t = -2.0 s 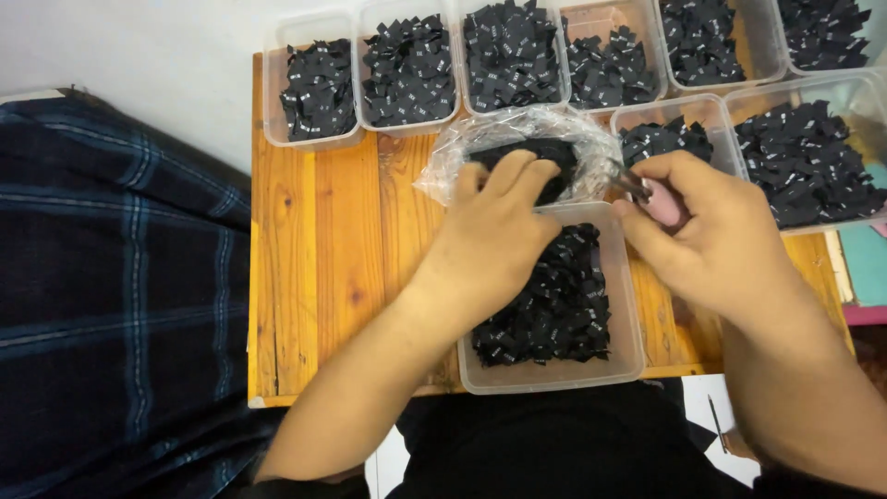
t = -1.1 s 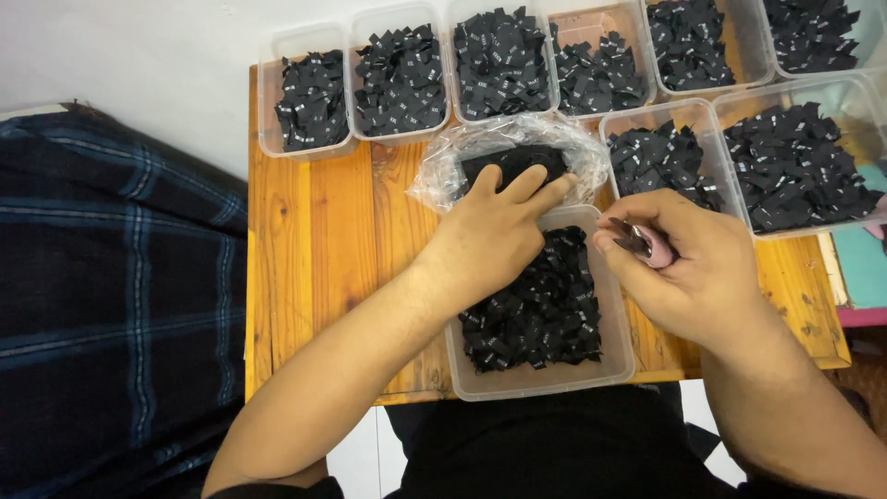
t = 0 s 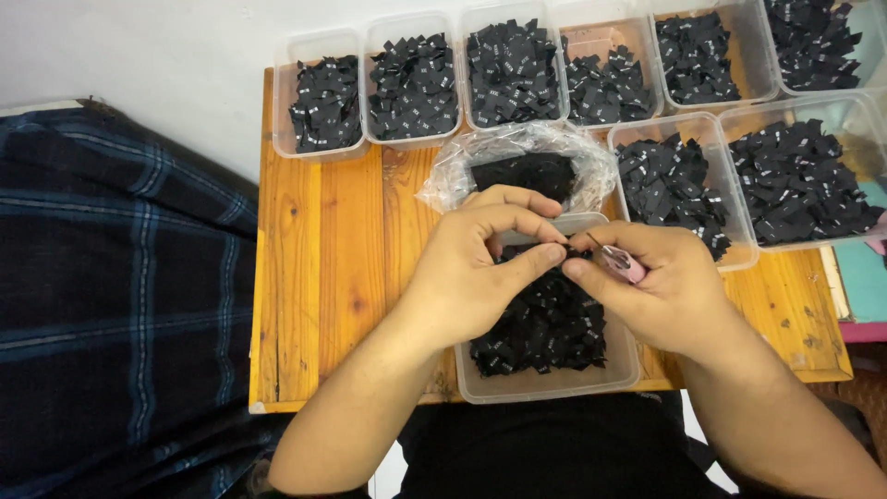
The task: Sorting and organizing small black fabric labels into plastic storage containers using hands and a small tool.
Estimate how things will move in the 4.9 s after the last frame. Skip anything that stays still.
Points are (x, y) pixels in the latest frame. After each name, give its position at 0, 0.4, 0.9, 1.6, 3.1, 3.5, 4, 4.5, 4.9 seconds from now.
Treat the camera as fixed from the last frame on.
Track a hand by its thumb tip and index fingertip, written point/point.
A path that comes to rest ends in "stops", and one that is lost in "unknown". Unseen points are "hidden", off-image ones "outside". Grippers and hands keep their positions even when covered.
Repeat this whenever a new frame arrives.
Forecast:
pink-handled thread snips: (617, 259) (627, 243) (636, 222) (625, 220) (606, 198) (615, 203) (577, 208) (572, 213) (581, 216)
small black fabric label: (575, 252) (570, 238) (579, 216) (574, 209) (556, 207) (539, 193) (527, 193) stops
left hand: (559, 247)/(561, 246) (553, 230)/(555, 231) (516, 179)/(524, 192) (555, 216)/(566, 203) (545, 207)/(566, 187) (536, 198)/(539, 185) (520, 198)/(523, 192) (522, 201)/(525, 201) (522, 204)/(524, 205)
right hand: (575, 266)/(577, 254) (584, 246)/(586, 252) (590, 226)/(596, 235) (588, 221)/(591, 216) (562, 212)/(564, 219) (573, 206)/(569, 208) (581, 216)/(575, 195) (577, 218)/(570, 207) (576, 218)/(571, 206)

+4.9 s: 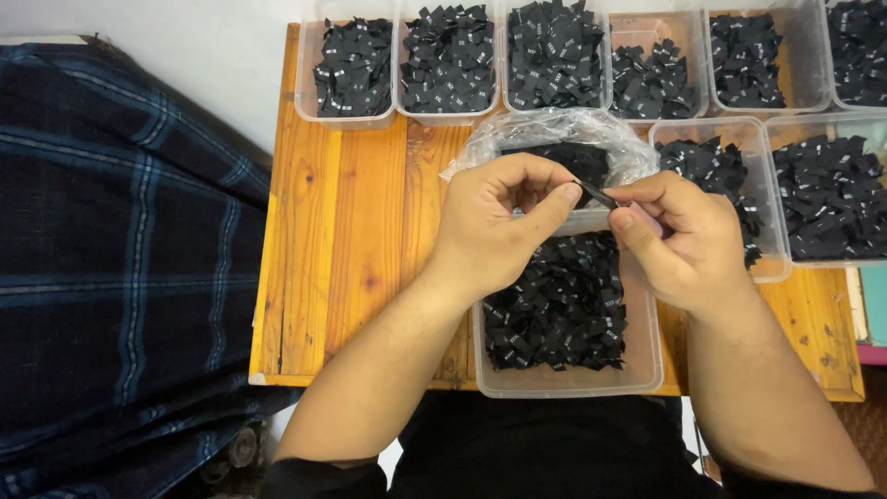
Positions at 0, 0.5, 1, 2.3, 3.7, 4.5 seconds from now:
pink-handled thread snips: (624, 209) (634, 203) (632, 212) (640, 200) (667, 193) (653, 195)
small black fabric label: (579, 184) (587, 184) (588, 194) (555, 165) (603, 198) (603, 211)
left hand: (573, 189)/(575, 191) (578, 191)/(581, 189) (580, 201)/(583, 198) (553, 173)/(549, 166) (593, 210)/(598, 182) (596, 215)/(600, 186)
right hand: (619, 211)/(613, 198) (633, 208)/(627, 192) (620, 213)/(618, 196) (635, 201)/(632, 175) (623, 190)/(627, 195) (609, 209)/(606, 206)

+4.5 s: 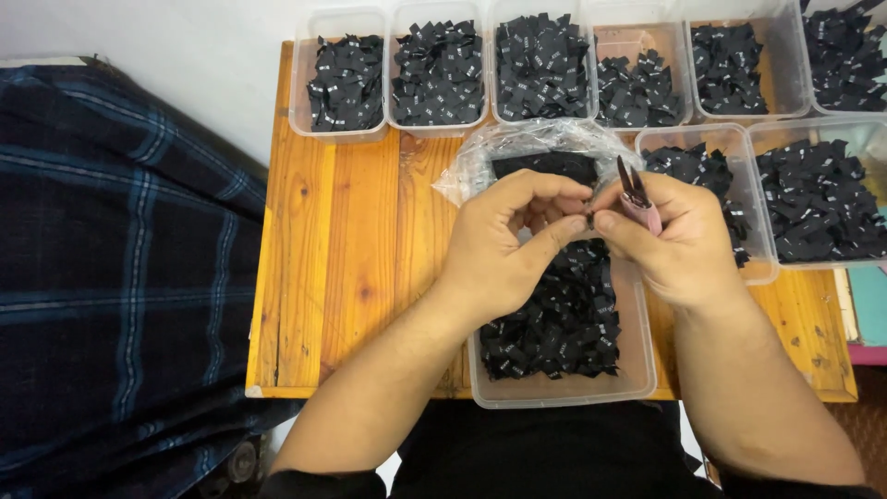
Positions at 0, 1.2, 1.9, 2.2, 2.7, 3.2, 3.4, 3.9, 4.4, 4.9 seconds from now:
pink-handled thread snips: (638, 201) (634, 207) (644, 202) (642, 200) (640, 197) (631, 201) (635, 192) (633, 196) (619, 216) (634, 194)
left hand: (582, 222)/(584, 193) (580, 219)/(574, 216) (582, 220)/(584, 213) (581, 217)/(586, 207) (578, 215)/(585, 209) (581, 221)/(584, 193) (578, 222)/(582, 189) (573, 221)/(572, 185) (576, 230)/(578, 198) (578, 229)/(580, 195)
right hand: (596, 216)/(593, 212) (594, 217)/(593, 210) (595, 209)/(597, 209) (594, 209)/(599, 209) (591, 207)/(595, 201) (597, 208)/(599, 209) (597, 209)/(603, 212) (597, 221)/(595, 213) (583, 229)/(587, 235) (595, 211)/(600, 220)

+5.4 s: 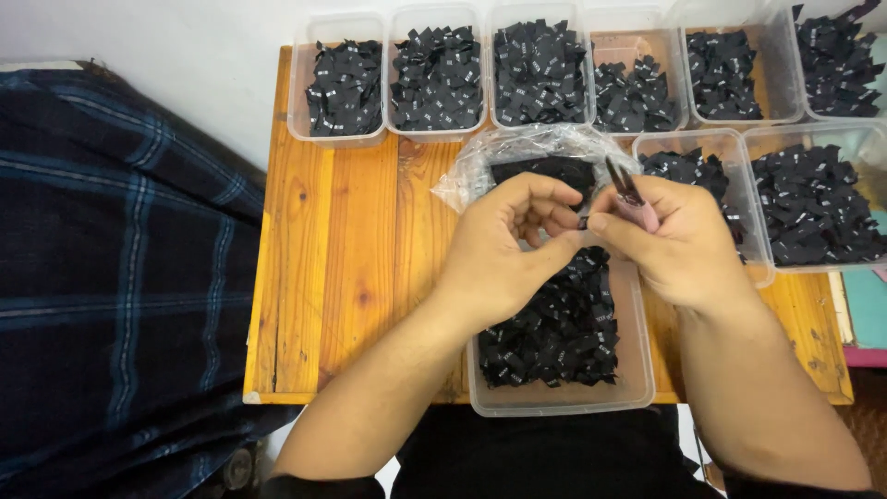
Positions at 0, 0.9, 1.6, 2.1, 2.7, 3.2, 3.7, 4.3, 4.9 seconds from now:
pink-handled thread snips: (632, 201) (807, 70) (645, 217) (631, 260) (633, 260) (632, 258) (645, 256) (662, 244) (673, 233)
small black fabric label: hidden hidden hidden (576, 266) (571, 262) (580, 258) (581, 259) (578, 260) (597, 236)
left hand: (581, 236)/(577, 204) (556, 230)/(571, 221) (558, 297)/(554, 295) (565, 278)/(564, 261) (569, 280)/(570, 253) (575, 271)/(576, 261) (574, 260)/(582, 250) (586, 274)/(599, 256) (585, 276)/(596, 253)
right hand: (596, 215)/(602, 223) (793, 79)/(781, 67) (602, 225)/(589, 203) (582, 267)/(582, 259) (585, 268)/(590, 262) (582, 265)/(588, 257) (586, 268)/(594, 251) (600, 251)/(608, 244) (607, 238)/(617, 227)

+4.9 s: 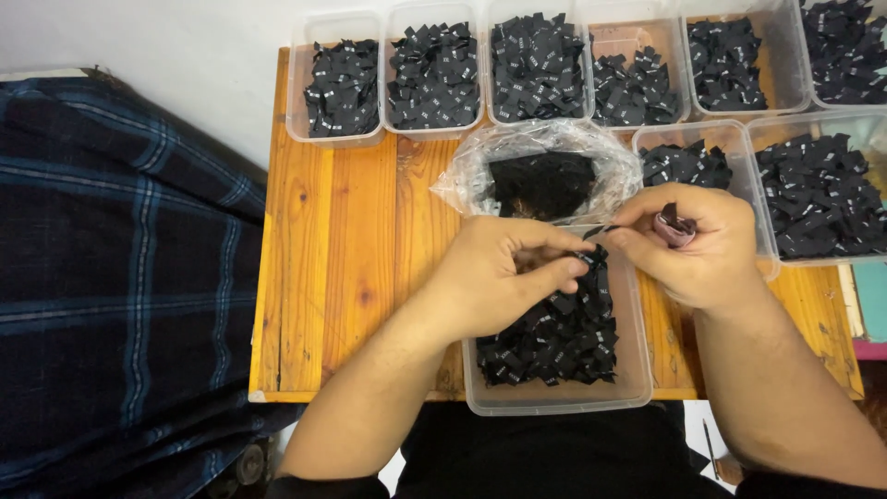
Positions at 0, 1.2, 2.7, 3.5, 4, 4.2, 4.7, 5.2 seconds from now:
pink-handled thread snips: (674, 227) (672, 239) (615, 237) (616, 236) (626, 228) (624, 224) (626, 217) (616, 225)
small black fabric label: (596, 231) (592, 234) (567, 213) (568, 215) (561, 208) (553, 206) (537, 198) (534, 200)
left hand: (582, 272)/(594, 248) (576, 242)/(581, 239) (559, 223)/(564, 212) (561, 223)/(564, 216) (559, 222)/(560, 205) (553, 218)/(554, 204) (541, 210)/(534, 184) (542, 211)/(543, 174)
right hand: (606, 233)/(617, 222) (611, 236)/(609, 220) (603, 245)/(605, 219) (604, 243)/(604, 221) (617, 230)/(619, 211) (617, 229)/(619, 206) (617, 226)/(622, 199) (608, 232)/(609, 207)

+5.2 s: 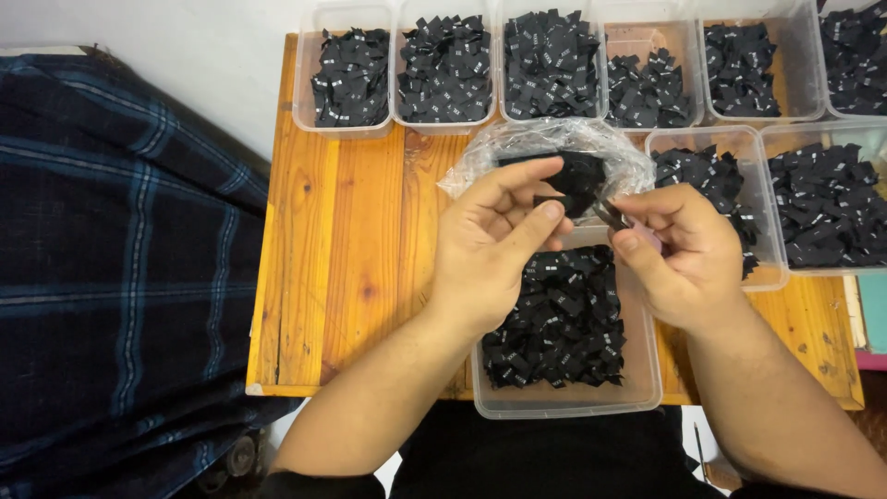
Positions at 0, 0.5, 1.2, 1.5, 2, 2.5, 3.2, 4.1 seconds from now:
small black fabric label: (550, 200) (567, 206) (571, 205) (575, 206) (574, 207) (576, 209) stops
left hand: (558, 210)/(561, 173) (563, 212)/(562, 199) (568, 215)/(574, 201) (571, 216)/(577, 202) (573, 217)/(577, 204) (574, 219)/(578, 205) (575, 222)/(579, 208) (576, 227)/(580, 214)

